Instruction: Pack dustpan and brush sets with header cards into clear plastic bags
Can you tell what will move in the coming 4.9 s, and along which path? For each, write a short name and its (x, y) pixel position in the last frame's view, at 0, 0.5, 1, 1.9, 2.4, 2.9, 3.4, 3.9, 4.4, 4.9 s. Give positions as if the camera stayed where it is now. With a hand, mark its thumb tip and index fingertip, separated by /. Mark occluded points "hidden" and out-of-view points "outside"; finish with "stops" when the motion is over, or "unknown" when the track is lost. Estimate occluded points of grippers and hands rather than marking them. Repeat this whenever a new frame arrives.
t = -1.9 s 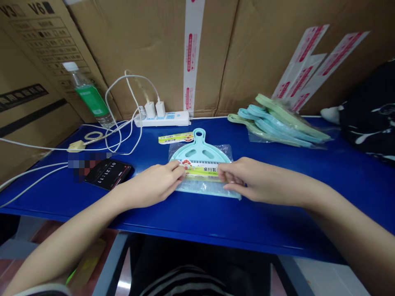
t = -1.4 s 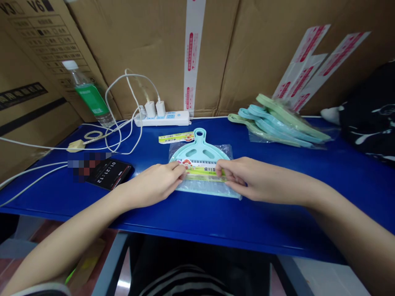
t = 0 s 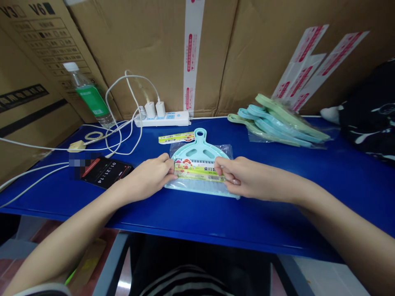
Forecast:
left hand: (174, 174)/(168, 178) (169, 171)/(171, 169) (167, 172)/(172, 170) (168, 173)/(174, 167) (175, 177)/(186, 177) (165, 178)/(178, 178) (165, 177)/(168, 182) (167, 174)/(171, 171) (163, 174)/(167, 172) (181, 182)/(194, 181)
right hand: (231, 182)/(226, 181) (229, 179)/(220, 175) (235, 175)/(230, 178) (201, 188)/(189, 180) (209, 185)/(198, 183) (232, 187)/(225, 191) (224, 178)/(243, 182) (235, 180)/(233, 177) (233, 174)/(232, 174) (215, 178)/(203, 184)

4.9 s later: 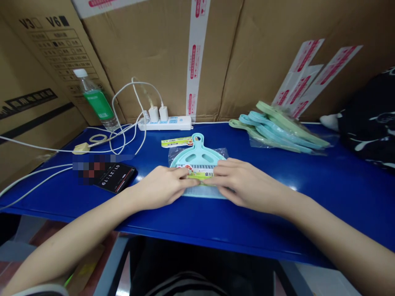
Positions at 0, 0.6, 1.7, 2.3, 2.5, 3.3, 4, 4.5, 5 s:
left hand: (184, 185)/(197, 184) (175, 182)/(189, 185) (169, 179)/(168, 181) (166, 178)/(170, 175) (167, 178)/(168, 175) (186, 188)/(198, 184) (169, 181)/(185, 185) (166, 176)/(167, 185) (171, 179)/(167, 183)
right hand: (217, 183)/(205, 188) (225, 182)/(210, 190) (232, 180)/(238, 185) (239, 183)/(234, 180) (238, 183)/(236, 181) (208, 187)/(204, 186) (230, 186)/(224, 194) (231, 181)/(249, 190) (231, 183)/(240, 186)

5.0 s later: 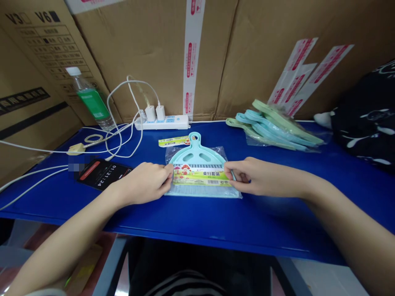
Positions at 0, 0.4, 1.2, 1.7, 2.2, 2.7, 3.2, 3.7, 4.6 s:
stack of bagged dustpan sets: (280, 126) (280, 126) (289, 120) (286, 126) (285, 127) (284, 129) (291, 126) (279, 122) (282, 122)
right hand: (229, 181)/(238, 184) (228, 170)/(234, 171) (280, 126)/(265, 128) (286, 117)/(275, 115) unknown

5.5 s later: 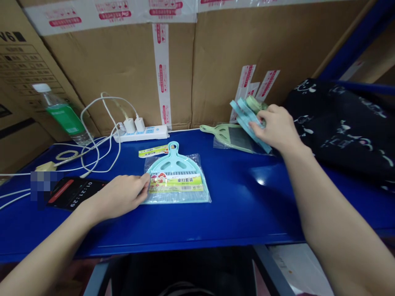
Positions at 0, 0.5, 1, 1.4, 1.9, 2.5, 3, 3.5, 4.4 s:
green dustpan set in clear bag: (235, 137) (235, 137) (224, 135) (192, 156) (167, 181) (168, 183) (168, 183) (168, 183) (168, 173)
yellow printed header card: (154, 151) (154, 151) (154, 151) (154, 151) (154, 151) (156, 151) (154, 146) (170, 145) (211, 176)
stack of bagged dustpan sets: (254, 122) (249, 125) (245, 127) (244, 135) (239, 139) stops
left hand: (146, 185)/(142, 193) (213, 156)/(216, 155) (227, 148)/(225, 152) (183, 175)/(181, 181) (154, 210)/(153, 214) (141, 156)/(145, 156) (149, 154)/(151, 150) (163, 145)/(171, 145) (185, 197)/(196, 199)
right hand: (248, 125)/(260, 125) (241, 128)/(249, 131) (233, 131)/(230, 133) (224, 140)/(221, 141) (193, 162)/(188, 154) (201, 163)/(187, 154) (192, 167)/(187, 155) (202, 148)/(193, 135) (211, 170)/(200, 174)

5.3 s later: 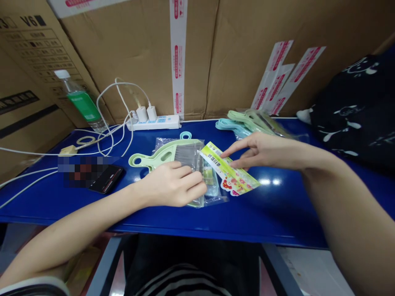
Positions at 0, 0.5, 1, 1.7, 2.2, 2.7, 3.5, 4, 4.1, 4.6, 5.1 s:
yellow printed header card: (228, 170) (216, 169) (204, 167) (193, 162) (194, 163) (194, 165) (188, 166) (184, 172) (184, 173) (181, 171) (180, 170)
left hand: (201, 180)/(192, 185) (202, 180)/(194, 185) (202, 181)/(197, 186) (199, 185)/(200, 189) (207, 208)/(203, 198) (209, 230)/(202, 207) (173, 203)/(177, 209) (191, 223)/(179, 212) (185, 226)/(179, 215) (157, 194)/(156, 203) (159, 185)/(167, 183)
right hand: (228, 166)/(216, 162) (219, 167)/(204, 158) (207, 172)/(200, 159) (209, 158)/(214, 151) (214, 155)/(205, 150) (215, 154)/(203, 145) (222, 162)/(215, 156) (220, 161)/(208, 153) (219, 162)/(203, 154) (212, 164)/(207, 165) (201, 157)/(212, 162)

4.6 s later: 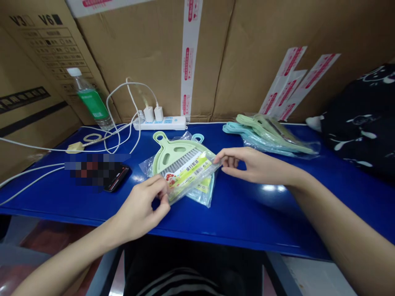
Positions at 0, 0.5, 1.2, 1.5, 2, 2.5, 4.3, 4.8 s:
blue dustpan set in clear bag: (201, 191) (201, 191) (201, 191) (201, 191) (201, 191) (201, 191) (187, 167) (187, 166)
green dustpan set in clear bag: (182, 165) (180, 164) (182, 164) (186, 164) (185, 162) (184, 166) hidden (272, 125)
yellow printed header card: (189, 173) (188, 172) (191, 171) (197, 169) (193, 169) (195, 171) hidden (291, 127)
left hand: (165, 194)/(164, 204) (167, 185)/(174, 184) (176, 192)/(177, 182) (170, 187)/(181, 174) (179, 179)/(182, 172) (186, 183)/(186, 185) (193, 179)/(191, 178) (188, 177)/(188, 179)
right hand: (222, 167)/(216, 168) (210, 159)/(221, 165) (206, 158)/(203, 158) (212, 158)/(211, 161) (202, 172)/(191, 170) (212, 159)/(201, 167) unknown

